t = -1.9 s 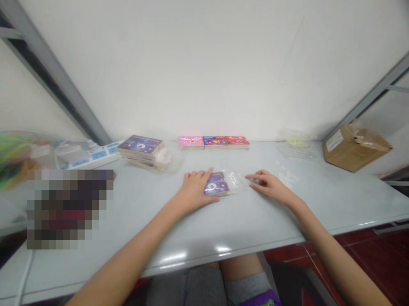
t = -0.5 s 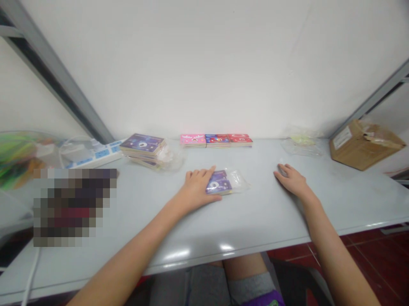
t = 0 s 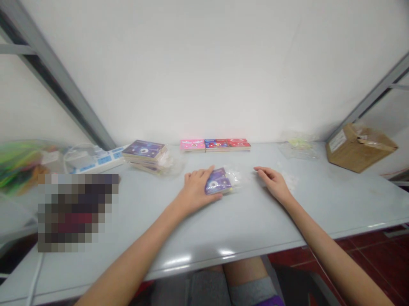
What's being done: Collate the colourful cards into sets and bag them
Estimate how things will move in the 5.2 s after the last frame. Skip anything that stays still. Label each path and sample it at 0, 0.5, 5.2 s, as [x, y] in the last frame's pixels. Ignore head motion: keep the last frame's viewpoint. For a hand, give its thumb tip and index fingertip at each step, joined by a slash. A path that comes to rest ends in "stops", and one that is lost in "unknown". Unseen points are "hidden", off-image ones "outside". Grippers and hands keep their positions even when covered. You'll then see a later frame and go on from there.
bagged purple card set: [219, 181] [220, 185] [138, 140]
stack of assorted colourful cards: [238, 145] [238, 145] [223, 175]
red card: [238, 142] [238, 142] [228, 166]
left hand: [222, 196]/[215, 167] [224, 201]/[216, 171] [166, 176]/[144, 158]
right hand: [260, 172]/[254, 169] [232, 182]/[225, 169] [230, 165]/[228, 164]

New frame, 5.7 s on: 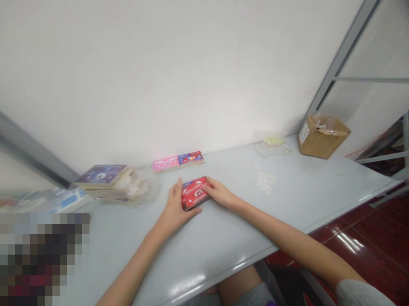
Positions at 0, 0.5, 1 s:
left hand: [200, 207]/[181, 176] [199, 209]/[189, 186] [198, 215]/[190, 189]
right hand: [200, 187]/[198, 183] [223, 167]/[221, 163] [269, 158]/[275, 153]

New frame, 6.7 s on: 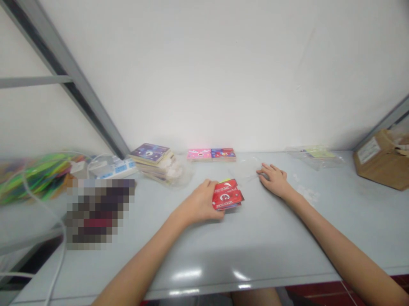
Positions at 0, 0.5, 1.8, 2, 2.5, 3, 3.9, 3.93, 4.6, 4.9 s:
stack of assorted colourful cards: [227, 196] [225, 187] [261, 180] stops
red card: [227, 196] [225, 188] [259, 178] [262, 171] [251, 187] [238, 200] [233, 202] [233, 203] [225, 199] [223, 197]
clear plastic bag: [251, 173] hidden [213, 184] [224, 188] [227, 190] [237, 202] [235, 203] [235, 203] [229, 200] [228, 197]
left hand: [223, 212]/[224, 191] [220, 202]/[220, 170] [210, 198]/[204, 172] [218, 202]/[213, 174] [225, 203]/[223, 175] [233, 216]/[233, 181] [233, 214]/[237, 181] [233, 213]/[237, 180] [227, 216]/[225, 176] [222, 209]/[223, 176]
right hand: [261, 177]/[257, 174] [247, 182]/[230, 180] [268, 173]/[273, 175] [278, 165]/[277, 166] [261, 175]/[260, 174] [248, 185]/[256, 193] [244, 195]/[245, 201] [244, 193]/[245, 200] [263, 177]/[266, 178] [272, 169]/[271, 175]

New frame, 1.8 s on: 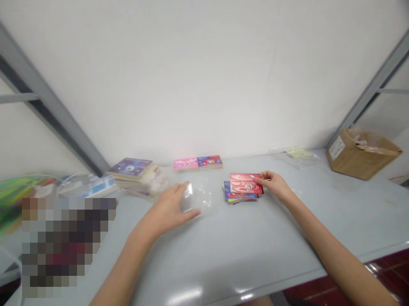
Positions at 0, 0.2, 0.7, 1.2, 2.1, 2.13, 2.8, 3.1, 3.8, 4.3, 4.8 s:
red card: [246, 184] [248, 177] [238, 193] [226, 209] [221, 212] [221, 212] [213, 209] [212, 207] [212, 205] stops
clear plastic bag: [200, 196] [212, 198] [214, 200] [224, 211] [223, 212] [223, 212] [217, 210] [216, 207] [216, 207] stops
blue and red card: [236, 192] [236, 192] [236, 192] [236, 192] [236, 192] [236, 192] [243, 184] [244, 182] [246, 195] [245, 192] [245, 189]
left hand: [198, 210]/[190, 184] [206, 214]/[200, 185] [213, 214]/[209, 185] [222, 227]/[219, 190] [222, 224]/[223, 189] [222, 224]/[222, 189] [216, 228]/[211, 186] [211, 221]/[209, 186] [212, 219]/[215, 186] [212, 212]/[218, 186] [214, 215]/[217, 186]
right hand: [254, 178]/[258, 179] [260, 170]/[261, 170] [246, 181]/[245, 180] [234, 193]/[243, 200] [230, 203]/[233, 209] [231, 202]/[233, 208] [249, 183]/[253, 183] [255, 174]/[256, 180] [249, 181]/[256, 185] [252, 179]/[259, 184] [254, 176]/[257, 182]

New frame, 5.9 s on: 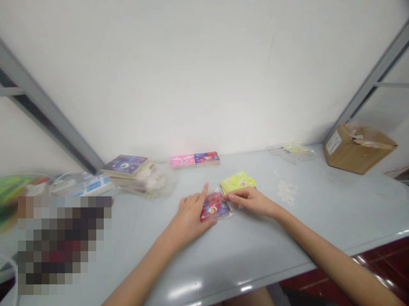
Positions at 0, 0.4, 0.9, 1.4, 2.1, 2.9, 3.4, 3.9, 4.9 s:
clear plastic bag: [217, 206] [216, 208] [218, 209] [213, 203] [210, 200] [215, 207] [217, 205] [212, 199] [215, 207]
blue and red card: [214, 207] [213, 209] [211, 212] [206, 205] [206, 201] [206, 208] hidden hidden hidden
lime green card: [238, 181] [238, 181] [238, 181] [240, 183] [232, 185] [222, 191] [213, 203] [208, 201] [211, 207]
left hand: [214, 221]/[209, 185] [217, 224]/[209, 185] [216, 227]/[212, 188] [211, 218]/[206, 181] [210, 212]/[205, 179] [216, 214]/[207, 180] [218, 217]/[210, 180] [214, 212]/[204, 178] [216, 222]/[212, 183]
right hand: [230, 198]/[224, 203] [231, 196]/[226, 199] [233, 193]/[227, 195] [247, 181]/[247, 178] [245, 177]/[242, 181] [237, 182]/[229, 180] [229, 199]/[221, 199] [245, 180]/[246, 171] [245, 177]/[241, 171]

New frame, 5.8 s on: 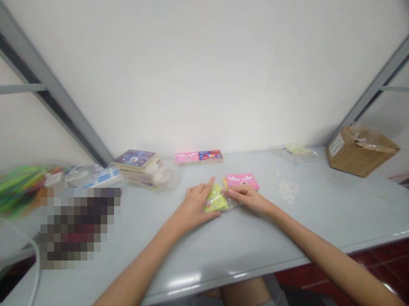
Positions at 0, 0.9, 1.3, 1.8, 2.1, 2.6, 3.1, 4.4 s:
pink winged card: [242, 181] [242, 181] [242, 181] [242, 182] [243, 178] [243, 178] [243, 178] [217, 200]
left hand: [220, 214]/[216, 178] [219, 217]/[218, 184] [219, 215]/[218, 183] [217, 211]/[213, 179] [216, 211]/[212, 180] [215, 210]/[212, 179] [213, 211]/[207, 179] [221, 215]/[216, 180]
right hand: [229, 192]/[223, 197] [229, 195]/[223, 199] [231, 193]/[225, 195] [249, 179]/[251, 173] [253, 175]/[254, 166] [256, 172]/[258, 163] [256, 173]/[257, 165] [232, 198]/[224, 191]

